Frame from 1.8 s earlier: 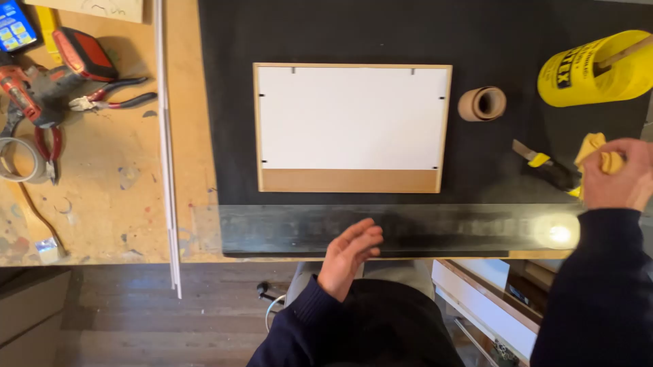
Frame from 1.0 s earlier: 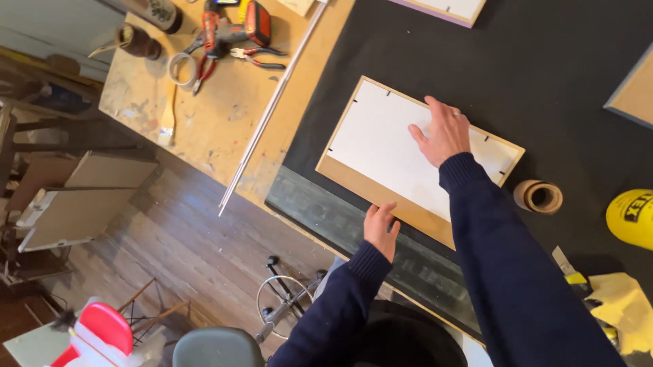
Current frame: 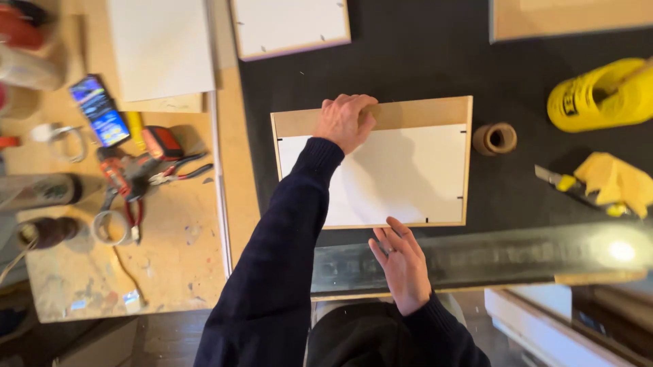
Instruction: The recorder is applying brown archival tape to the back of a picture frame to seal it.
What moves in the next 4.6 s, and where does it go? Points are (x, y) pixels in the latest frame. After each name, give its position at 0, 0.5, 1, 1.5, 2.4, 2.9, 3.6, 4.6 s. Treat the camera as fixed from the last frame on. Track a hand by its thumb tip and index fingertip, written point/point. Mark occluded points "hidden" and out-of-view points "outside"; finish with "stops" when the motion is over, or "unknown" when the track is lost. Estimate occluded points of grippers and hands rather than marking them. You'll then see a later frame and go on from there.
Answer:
roll of brown paper tape: (495, 139) (495, 139) (495, 139) (512, 131) (398, 238) (349, 233) (351, 225) (347, 226)
left hand: (366, 116)/(370, 106) (358, 126)/(369, 112) (364, 129)/(377, 111) (515, 146)/(533, 106) (366, 234)/(376, 221) (297, 234)/(294, 228) (296, 232)/(291, 222) (290, 233)/(289, 222)
right hand: (393, 238)/(389, 221) (393, 222)/(384, 211) (409, 222)/(395, 213) (526, 234)/(508, 228) (395, 261)/(396, 228) (346, 247)/(342, 215) (349, 236)/(344, 205) (342, 236)/(338, 207)

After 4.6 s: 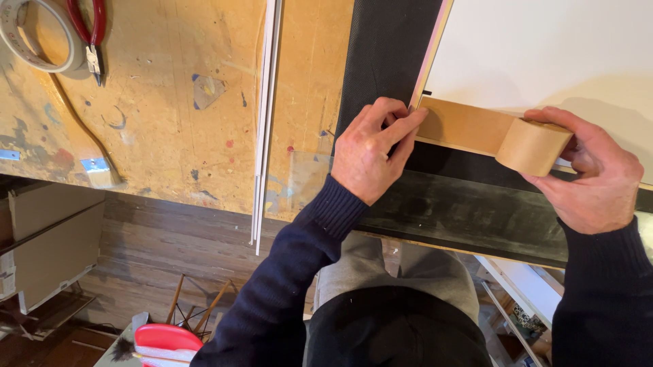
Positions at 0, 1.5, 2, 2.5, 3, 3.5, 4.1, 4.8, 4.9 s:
roll of brown paper tape: (533, 147) (545, 148) outside outside outside outside outside outside outside
left hand: (412, 131)/(423, 109) (405, 144)/(414, 131) (417, 144)/(416, 136) (398, 143)/(409, 132) (402, 133)/(403, 126) (404, 132)/(406, 124) (401, 133)/(399, 125) (397, 133)/(400, 125) (395, 134)/(402, 124)
right hand: (515, 163)/(540, 109) (532, 175)/(551, 122) unknown

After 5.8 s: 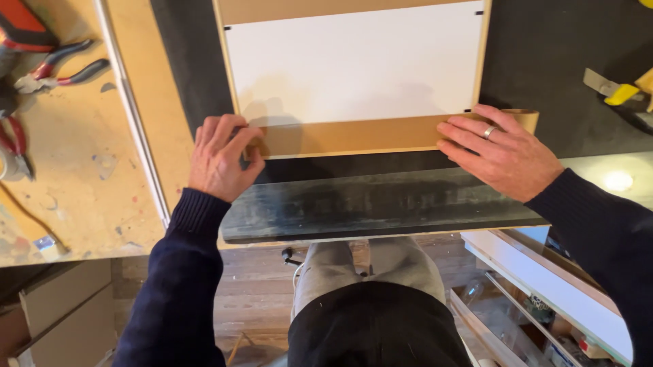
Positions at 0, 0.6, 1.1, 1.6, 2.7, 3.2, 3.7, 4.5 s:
roll of brown paper tape: (522, 121) (534, 116) (539, 115) hidden hidden (510, 124) (522, 121) (584, 110)
left hand: (253, 152)/(257, 136) (262, 149)/(268, 144) (431, 151)/(443, 135) (437, 152)/(457, 125) (432, 152)/(454, 127) (433, 150)/(453, 128) (479, 146)/(494, 90) (508, 192)/(502, 166)
right hand: (462, 157)/(443, 139) (486, 153)/(469, 141) (489, 151)/(476, 142) (482, 141)/(480, 134) (473, 121)/(480, 119) (496, 131)/(507, 130) (505, 131)/(558, 97) (598, 113)/(612, 86)

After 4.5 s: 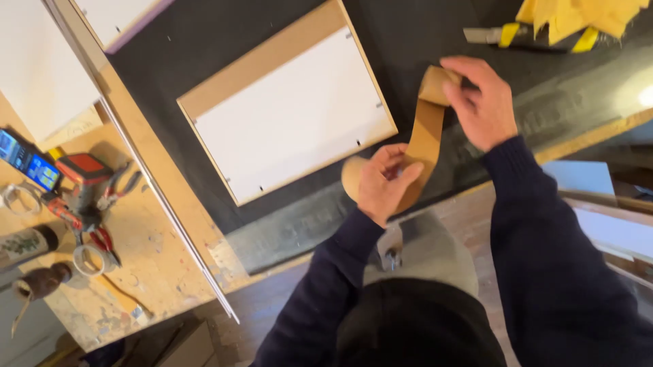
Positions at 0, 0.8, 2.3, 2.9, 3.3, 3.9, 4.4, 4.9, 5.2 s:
roll of brown paper tape: (440, 87) (444, 99) (441, 97) (440, 95) (439, 93) (440, 91) stops
left hand: (421, 170)/(412, 150) (479, 145)/(453, 114) (449, 109)/(438, 99) (458, 109)/(444, 97) (453, 111)/(439, 98) (458, 109)/(446, 97) (462, 94)/(456, 91) (463, 98)/(457, 97) (470, 99)/(465, 92)
right hand: (445, 87)/(443, 64) (493, 144)/(489, 115) (471, 101)/(473, 79) (473, 97)/(477, 74) (475, 97)/(479, 75) (479, 93)/(485, 71) (480, 92)/(484, 70) (496, 85)/(491, 71) (482, 87)/(488, 80)

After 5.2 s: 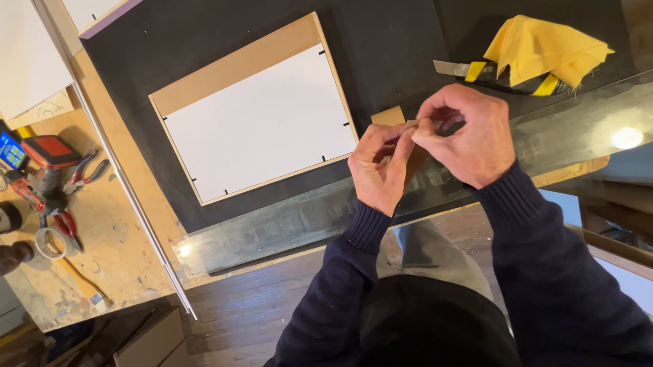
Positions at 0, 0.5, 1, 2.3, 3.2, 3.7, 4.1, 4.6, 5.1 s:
roll of brown paper tape: (388, 118) (392, 118) hidden (390, 135) (387, 128) (390, 123) (383, 126) stops
yellow and black utility knife: (496, 77) (496, 77) (496, 77) (496, 77) (507, 140) (477, 143) (456, 114) stops
left hand: (413, 133)/(410, 125) (402, 130)/(401, 128) (418, 120)/(412, 115) (395, 145)/(391, 141) (374, 140)/(379, 137) (381, 139)/(387, 135) (398, 139)/(399, 123) (401, 141)/(402, 125) (401, 144)/(399, 126)
right hand: (423, 123)/(428, 116) (431, 121)/(430, 112) (430, 124)/(429, 115) (465, 113)/(468, 107) (495, 156)/(495, 121) (472, 159)/(456, 135) (448, 136)/(439, 106) stops

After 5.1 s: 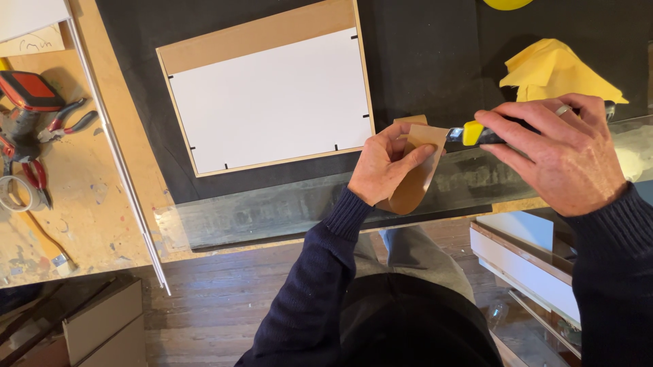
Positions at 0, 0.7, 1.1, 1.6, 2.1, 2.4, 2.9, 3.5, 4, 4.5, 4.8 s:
roll of brown paper tape: (410, 123) (411, 122) (415, 124) (417, 124) (418, 124) (418, 126) (419, 128) (427, 141) (427, 141) (429, 152) (415, 113)
curled strip of brown paper tape: hidden hidden hidden hidden hidden hidden hidden (412, 183) (403, 196) (361, 277) (338, 330)
yellow and black utility knife: (498, 131) (500, 134) (501, 138) (504, 138) (504, 140) (502, 143) (510, 135) (530, 108) (530, 113) (562, 179) (562, 179)
left hand: (428, 150)/(426, 131) (426, 155)/(423, 129) (425, 161)/(428, 130) (426, 166)/(431, 130) (428, 168)/(431, 131) (429, 169)/(433, 134) (431, 169)/(434, 135) (428, 161)/(429, 144) (379, 166)/(385, 135) (334, 253)/(348, 222) (326, 301)/(335, 281)
right hand: (490, 150)/(484, 116) (496, 153)/(485, 120) (499, 157)/(485, 124) (499, 157)/(487, 125) (498, 158)/(487, 128) (494, 161)/(485, 131) (503, 153)/(491, 122) (502, 124)/(516, 92) (476, 131)/(486, 94) (439, 142)/(435, 123) (426, 101)/(440, 97)

